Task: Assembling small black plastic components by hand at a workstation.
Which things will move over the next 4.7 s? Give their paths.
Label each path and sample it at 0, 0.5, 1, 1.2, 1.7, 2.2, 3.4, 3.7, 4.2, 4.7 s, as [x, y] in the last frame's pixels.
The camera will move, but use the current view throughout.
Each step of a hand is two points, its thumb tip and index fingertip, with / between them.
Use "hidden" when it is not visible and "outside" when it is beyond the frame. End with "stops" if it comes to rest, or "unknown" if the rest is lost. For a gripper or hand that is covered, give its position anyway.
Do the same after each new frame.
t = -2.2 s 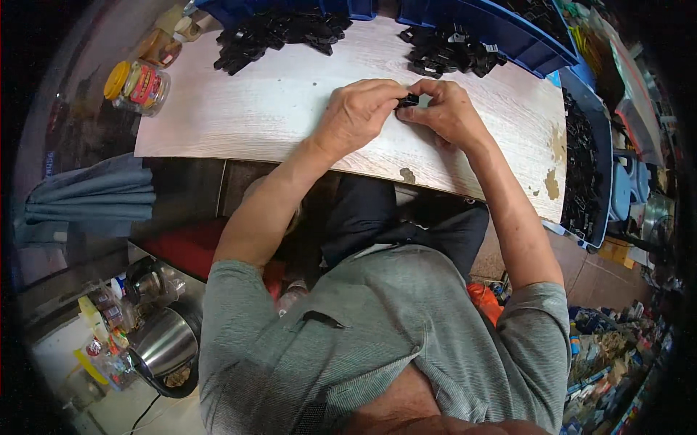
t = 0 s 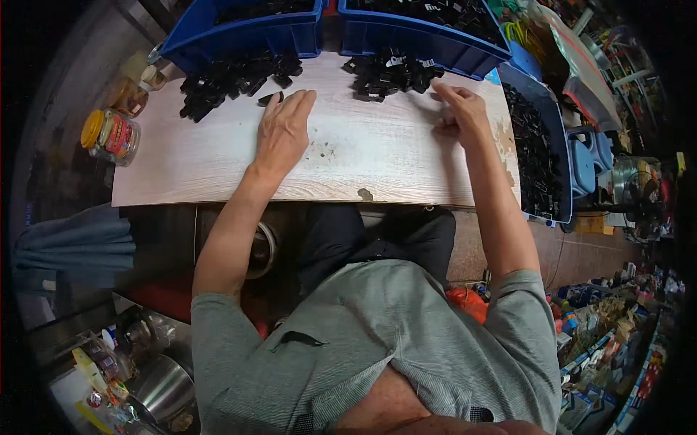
black plastic housing: hidden [429, 92] [409, 119] [409, 119] [399, 128] [409, 128] hidden hidden hidden hidden
small black plastic insert: hidden hidden [307, 116] [312, 117] [401, 123] hidden hidden hidden hidden hidden
small black plastic insert: [269, 99] [269, 99] [269, 99] [269, 99] [269, 99] [269, 99] hidden hidden hidden [321, 102]
black plastic housing: hidden hidden hidden hidden hidden hidden [435, 85] [438, 85] [412, 112] [388, 122]
left hand: [299, 111]/[310, 93] [305, 111]/[307, 94] [295, 124]/[301, 107] [304, 126]/[305, 108] [386, 125]/[399, 113] [388, 134]/[402, 122] [321, 113]/[321, 105] [311, 111]/[321, 95] [304, 108]/[315, 87] [317, 107]/[316, 93]
right hand: [437, 83]/[441, 91] [427, 87]/[433, 94] [415, 132]/[422, 122] [413, 129]/[420, 114] [397, 139]/[401, 125] [400, 139]/[403, 127] [431, 92]/[438, 78] [436, 90]/[443, 84] [417, 121]/[423, 117] [396, 133]/[401, 125]

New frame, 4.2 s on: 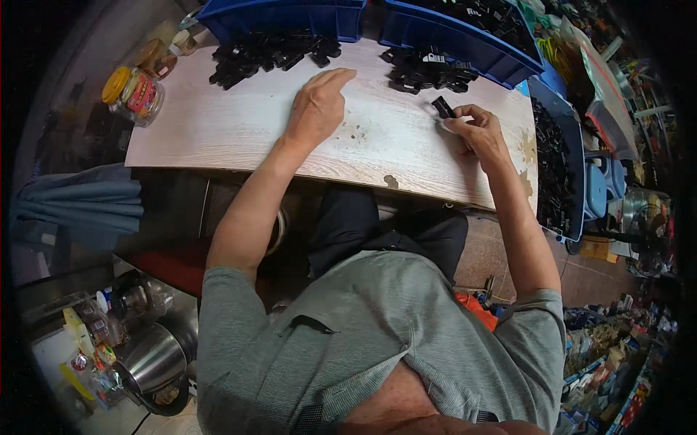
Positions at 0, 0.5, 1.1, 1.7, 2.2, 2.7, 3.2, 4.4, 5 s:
black plastic housing: [443, 109] [420, 115] [420, 122] [420, 122] [491, 105] [530, 105] stops
small black plastic insert: hidden hidden hidden hidden hidden [338, 77] [353, 74] hidden hidden
left hand: [338, 90]/[352, 71] [350, 92]/[351, 78] [407, 120]/[422, 113] [397, 126]/[417, 116] [331, 69]/[328, 58] [335, 94]/[338, 89] [346, 87]/[344, 80] [419, 121]/[434, 114] [417, 124]/[437, 117]
right hand: [446, 119]/[453, 116] [425, 128]/[430, 121] [420, 128]/[422, 118] [412, 131]/[416, 118] [494, 110]/[496, 111] [474, 101]/[484, 96] [453, 95]/[463, 88] [427, 133]/[432, 124] [424, 133]/[430, 124]

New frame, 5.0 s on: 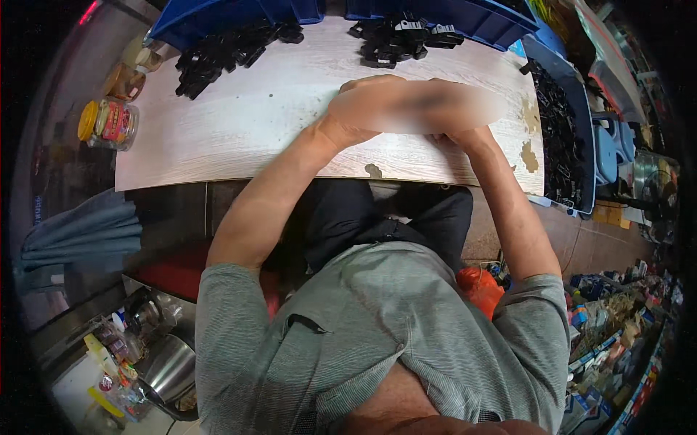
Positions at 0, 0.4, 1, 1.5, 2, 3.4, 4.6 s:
black plastic housing: hidden [422, 102] [440, 79] hidden hidden hidden hidden
black plastic housing: hidden hidden hidden [440, 43] [442, 44] [433, 87] [440, 92]
left hand: [399, 101]/[421, 91] [395, 107]/[415, 94] [300, 47]/[290, 38] [291, 62]/[290, 59] [305, 69]/[306, 55] [415, 88]/[419, 74] [417, 94]/[427, 88]
right hand: [410, 110]/[415, 99] [409, 110]/[415, 99] [440, 88]/[446, 88] [481, 61]/[489, 54] [438, 48]/[448, 45] [422, 97]/[426, 86] [418, 100]/[422, 91]

